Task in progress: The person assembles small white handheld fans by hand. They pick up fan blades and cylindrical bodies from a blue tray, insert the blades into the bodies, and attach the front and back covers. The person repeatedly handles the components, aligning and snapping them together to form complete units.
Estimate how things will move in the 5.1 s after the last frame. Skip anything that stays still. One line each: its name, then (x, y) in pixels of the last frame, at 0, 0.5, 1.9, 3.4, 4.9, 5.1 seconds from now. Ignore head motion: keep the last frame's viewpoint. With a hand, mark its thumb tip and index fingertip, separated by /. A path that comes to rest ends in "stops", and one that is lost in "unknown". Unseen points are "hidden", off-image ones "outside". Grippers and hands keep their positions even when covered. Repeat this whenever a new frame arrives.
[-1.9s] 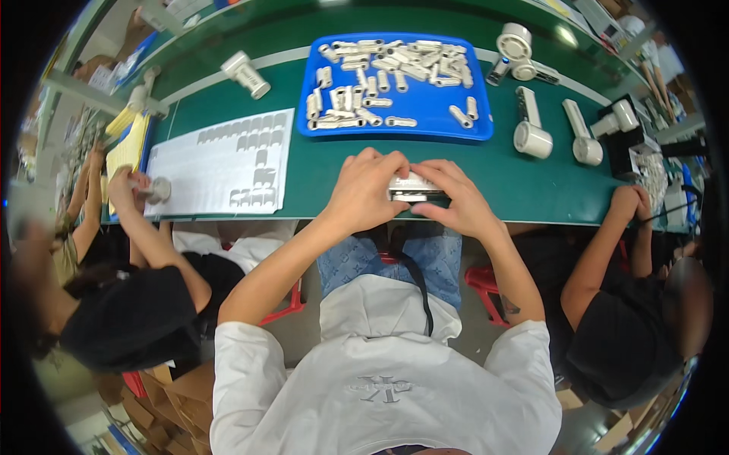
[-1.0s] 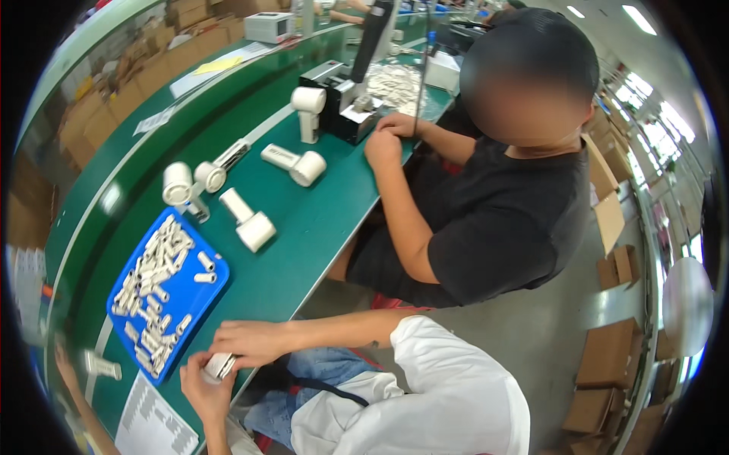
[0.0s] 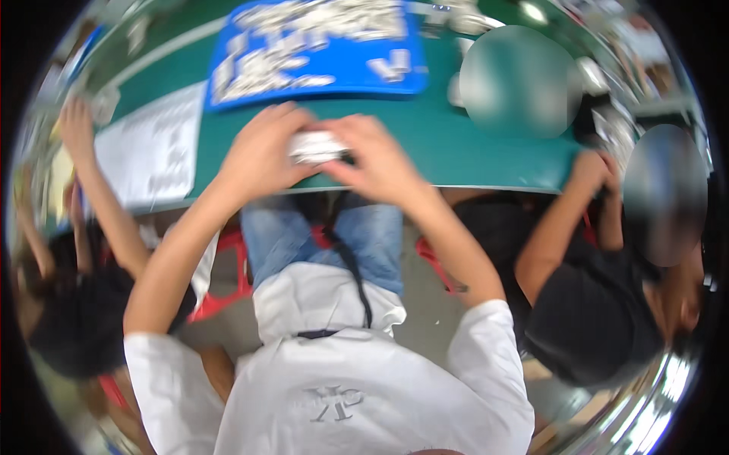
white handheld fan: (316, 148) (331, 141) (337, 151) (351, 148) (341, 142) (339, 131)
left hand: (313, 164)/(310, 131) (318, 163)/(313, 137) (320, 172)/(320, 142) (335, 166)/(334, 127) (326, 148)/(328, 119) (293, 125)/(280, 92)
right hand: (326, 167)/(320, 128) (335, 163)/(330, 125) (346, 169)/(343, 135) (376, 168)/(359, 123) (352, 146)/(347, 117) (356, 137)/(358, 103)

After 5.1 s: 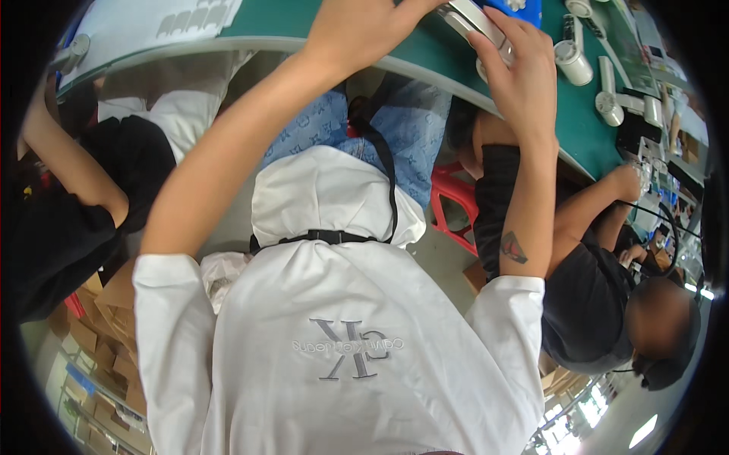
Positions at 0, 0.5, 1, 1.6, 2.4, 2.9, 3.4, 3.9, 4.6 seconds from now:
white handheld fan: (473, 25) (481, 14) outside outside (583, 86) (601, 155) (613, 164) (606, 158) (605, 156)
left hand: outside (486, 33)/outside (475, 22)/outside (494, 34)/outside (543, 113)/(585, 64) (582, 172)/(608, 141) (596, 175)/(616, 149) (590, 170)/(613, 149) (586, 163)/(610, 145)
right hand: (477, 40)/(492, 14) (513, 24)/outside (478, 21)/outside (509, 18)/outside (605, 113)/(586, 73) (608, 172)/(616, 154) (612, 205)/(616, 194) (613, 177)/(616, 156) (614, 174)/(618, 156)

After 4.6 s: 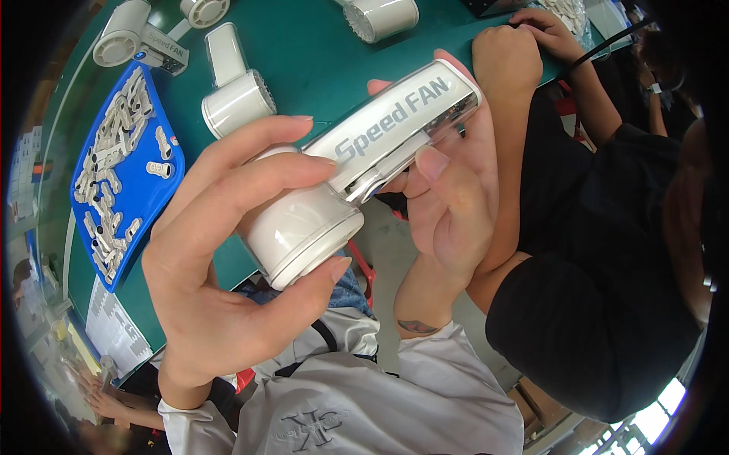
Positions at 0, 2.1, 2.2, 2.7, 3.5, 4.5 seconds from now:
white handheld fan: (353, 168) (106, 360) (105, 360) (101, 354) (94, 362) (99, 415)
left hand: (308, 267)/(308, 170) (113, 353)/(91, 323) (118, 344)/(92, 324) (115, 340)/(92, 325) (115, 345)/(97, 316) (103, 323)/(113, 318)
right hand: (419, 150)/(439, 58) (135, 353)/(116, 306) (133, 351)/(117, 305) (131, 344)/(114, 303) (120, 347)/(98, 327) (90, 331)/(65, 309)

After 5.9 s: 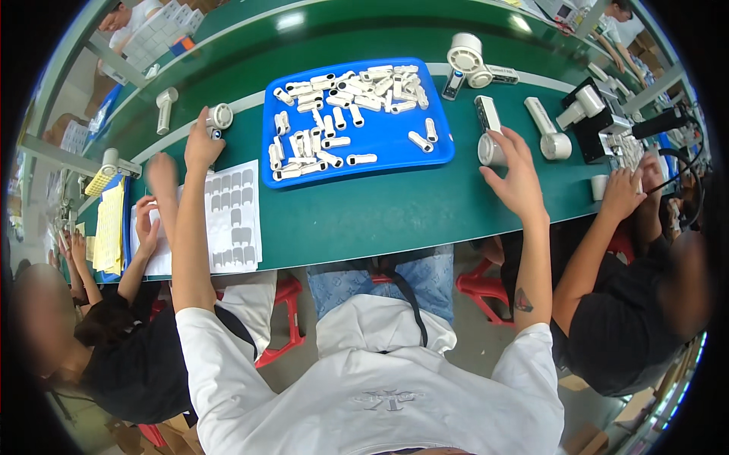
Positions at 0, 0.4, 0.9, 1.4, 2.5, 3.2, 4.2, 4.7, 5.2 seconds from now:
white handheld fan: (216, 123) (135, 258) stops
white handheld fan: (490, 134) (496, 173) (402, 200) (363, 182) (371, 301) (376, 215) (369, 212) (377, 206) (375, 207)
small white cover piece: (420, 141) (420, 141) (417, 134) (354, 133) (320, 264) (342, 190) (445, 344) (405, 206) (387, 204)
left hand: (220, 138)/(205, 105) (337, 131)/(334, 110) (410, 137)/(410, 127) (346, 149)/(339, 128) (327, 275)/(324, 262) (343, 203)/(333, 183) (361, 212)/(358, 184) (373, 221)/(375, 195) (377, 219)/(374, 196)
right hand: (490, 168)/(494, 132) (487, 180)/(499, 146) (400, 208)/(386, 167) (345, 216)/(364, 158) (402, 323)/(389, 284) (408, 199)/(407, 187) (450, 338)/(408, 323) (415, 220)/(403, 197) (397, 210)/(393, 195)

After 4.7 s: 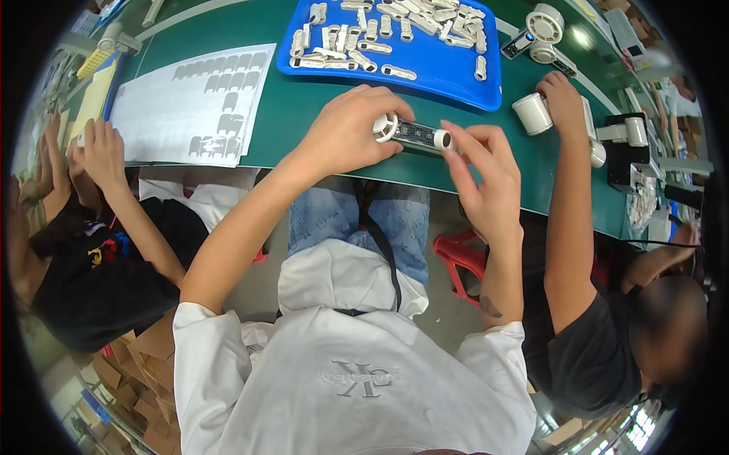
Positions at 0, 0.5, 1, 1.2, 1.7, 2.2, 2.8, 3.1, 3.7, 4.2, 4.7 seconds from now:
white handheld fan: (404, 131) (403, 131) (403, 136) (417, 149) (415, 172) (421, 158) (388, 93) (294, 43) (229, 5) (224, 16) (224, 16)
white handheld fan: (535, 113) (535, 113) (535, 113) (535, 113) (535, 113) (535, 113) (535, 113) (535, 113) (553, 117) (433, 133) (459, 150)
small white cover piece: (445, 140) (419, 131) (412, 135) (420, 151) (413, 181) (416, 171) (426, 100) (308, 54) hidden hidden hidden
small white cover piece: (376, 48) (376, 48) (376, 48) (376, 48) (376, 48) (376, 48) (376, 48) (376, 48) (376, 48) (379, 48) (473, 136)
left hand: (392, 146)/(405, 118) (397, 145)/(404, 118) (397, 148)/(404, 125) (398, 161)/(404, 141) (401, 179)/(401, 162) (412, 173)/(405, 146) (309, 122)/(322, 97) (312, 43)/(297, 35) (234, 4)/outside (366, 51)/(371, 42) (454, 143)/(474, 127)
right hand: (446, 160)/(444, 130) (425, 143)/(426, 125) (423, 144)/(426, 131) (428, 157)/(428, 131) (419, 188)/(419, 148) (421, 179)/(421, 140) (447, 144)/(439, 112) (432, 154)/(434, 114) (537, 133)/(563, 102) (389, 141)/(412, 104) (485, 134)/(474, 119)

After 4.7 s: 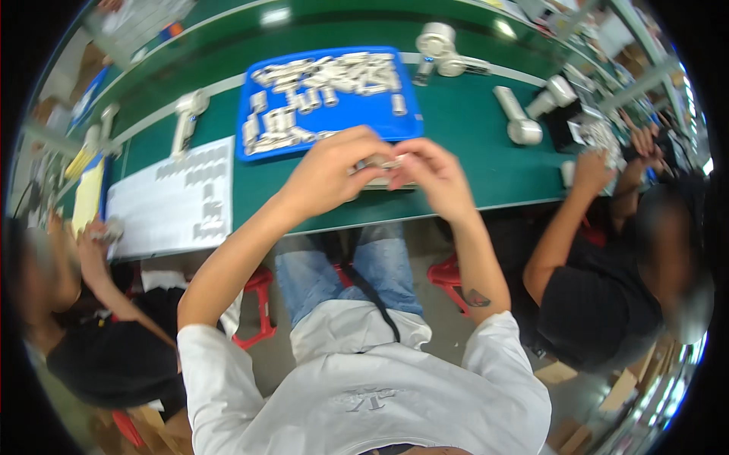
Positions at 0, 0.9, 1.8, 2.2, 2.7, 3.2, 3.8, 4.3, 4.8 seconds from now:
white handheld fan: (385, 179) (366, 177) (342, 186) (345, 186) (327, 188) (311, 192) (345, 178) (333, 185) (343, 195)
small white cover piece: (385, 163) (493, 128) (372, 166) (348, 182) (343, 186) (336, 188) (345, 190) (352, 192) (356, 198)
left hand: (380, 175)/(389, 156) (347, 202)/(344, 152) (327, 173)/(307, 174) (342, 200)/(341, 169) (332, 199)/(332, 178) (318, 203)/(322, 181) (312, 190)/(314, 169) (324, 199)/(324, 184) (348, 207)/(338, 181)
right hand: (403, 158)/(392, 150) (495, 139)/(487, 129) (385, 170)/(378, 160) (368, 186)/(362, 173) (350, 194)/(346, 181) (337, 201)/(340, 194) (317, 197)/(321, 186) (345, 202)/(340, 172) (354, 206)/(344, 181)

